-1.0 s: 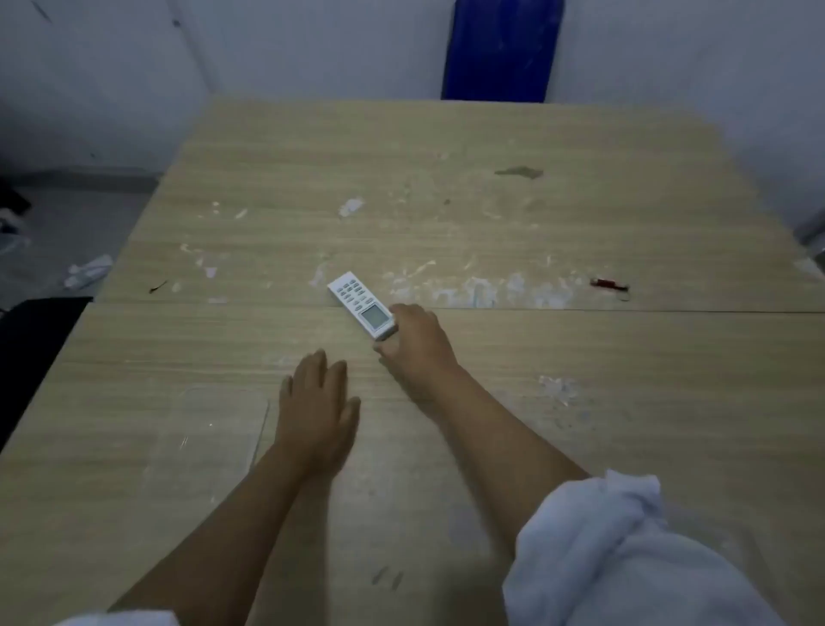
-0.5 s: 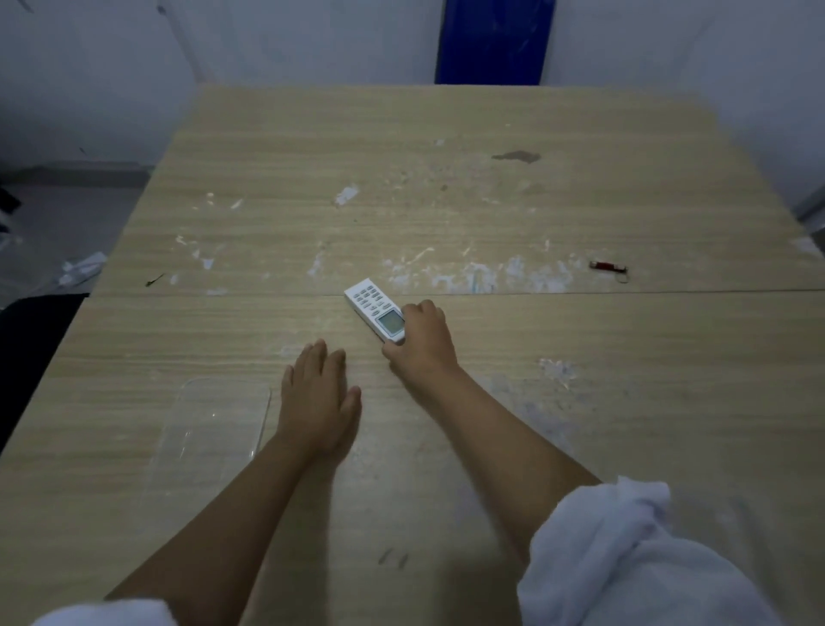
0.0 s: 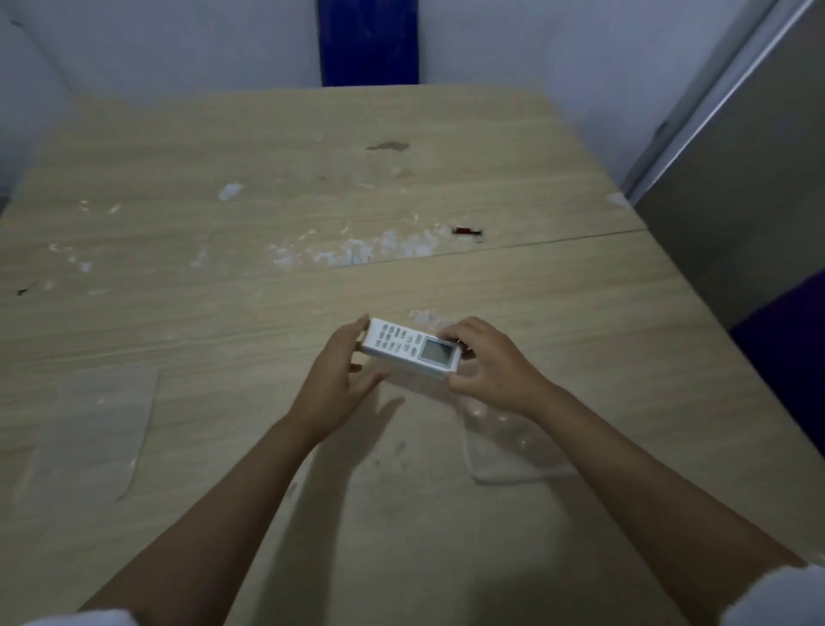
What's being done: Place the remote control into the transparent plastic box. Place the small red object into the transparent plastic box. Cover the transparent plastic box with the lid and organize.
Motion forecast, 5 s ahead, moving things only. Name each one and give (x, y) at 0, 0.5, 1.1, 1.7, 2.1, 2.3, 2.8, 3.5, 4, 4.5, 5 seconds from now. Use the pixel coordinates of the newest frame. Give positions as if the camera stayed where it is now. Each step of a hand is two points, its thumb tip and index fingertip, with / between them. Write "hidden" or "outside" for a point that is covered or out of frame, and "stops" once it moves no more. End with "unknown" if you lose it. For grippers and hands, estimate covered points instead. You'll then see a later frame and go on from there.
white remote control: (410, 346) (516, 428) (525, 448) stops
small red keychain object: (467, 231) (467, 231) (467, 231) (467, 231) (469, 233) (478, 243) (514, 347) (506, 424) (499, 427) stops
transparent plastic lid: (90, 435) (90, 435) (90, 435) (90, 435) (90, 435) (90, 435) (90, 435) (90, 435) (90, 435) (90, 435) (114, 430)
left hand: (387, 370)/(368, 316) (498, 454)/(484, 413) (519, 433)/(493, 420) (457, 253)/(454, 227) (460, 240)/(459, 232) (469, 247)/(469, 244) (506, 353)/(509, 347) (494, 417)/(494, 416) (434, 425)/(434, 411) (169, 465)/(174, 446) (131, 463)/(59, 431)
right hand: (447, 378)/(438, 340) (567, 441)/(537, 413) (563, 383)/(560, 381) (533, 302)/(538, 284) (530, 303)/(534, 286) (530, 303)/(534, 287) (528, 347)/(521, 329) (590, 414)/(566, 380) (519, 416)/(505, 389) (312, 461)/(325, 423) (300, 485)/(322, 442)

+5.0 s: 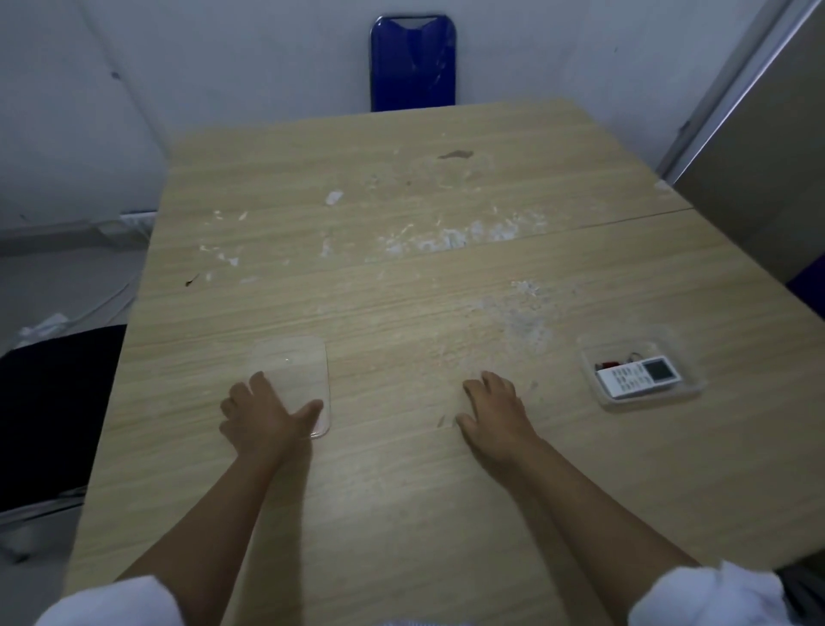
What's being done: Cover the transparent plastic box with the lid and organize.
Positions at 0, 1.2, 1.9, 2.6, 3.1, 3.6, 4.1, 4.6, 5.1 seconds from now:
white remote control: (638, 376) (638, 376) (638, 376) (638, 376) (638, 376) (638, 376) (633, 379) (636, 325) (636, 240)
small red keychain object: (610, 365) (610, 365) (610, 365) (610, 365) (610, 365) (610, 365) (612, 365) (615, 315) (619, 233)
transparent plastic box: (641, 369) (641, 369) (641, 369) (641, 369) (641, 369) (641, 369) (627, 374) (630, 320) (630, 237)
transparent plastic lid: (289, 386) (601, 322) (634, 364) (623, 368) (626, 368) (621, 370) (615, 372) (619, 320) (622, 238)
left hand: (319, 404)/(258, 382) (639, 358)/(570, 289) (679, 408)/(604, 331) (647, 412)/(599, 329) (675, 396)/(590, 328) (626, 360)/(576, 326) (584, 352)/(582, 361) (591, 324)/(589, 322) (606, 253)/(589, 233)
right hand: (462, 414)/(468, 383) (653, 316)/(647, 302) (695, 369)/(697, 360) (658, 351)/(656, 320) (657, 362)/(658, 322) (663, 347)/(669, 316) (665, 347)/(664, 338) (683, 301)/(670, 297) (674, 233)/(668, 223)

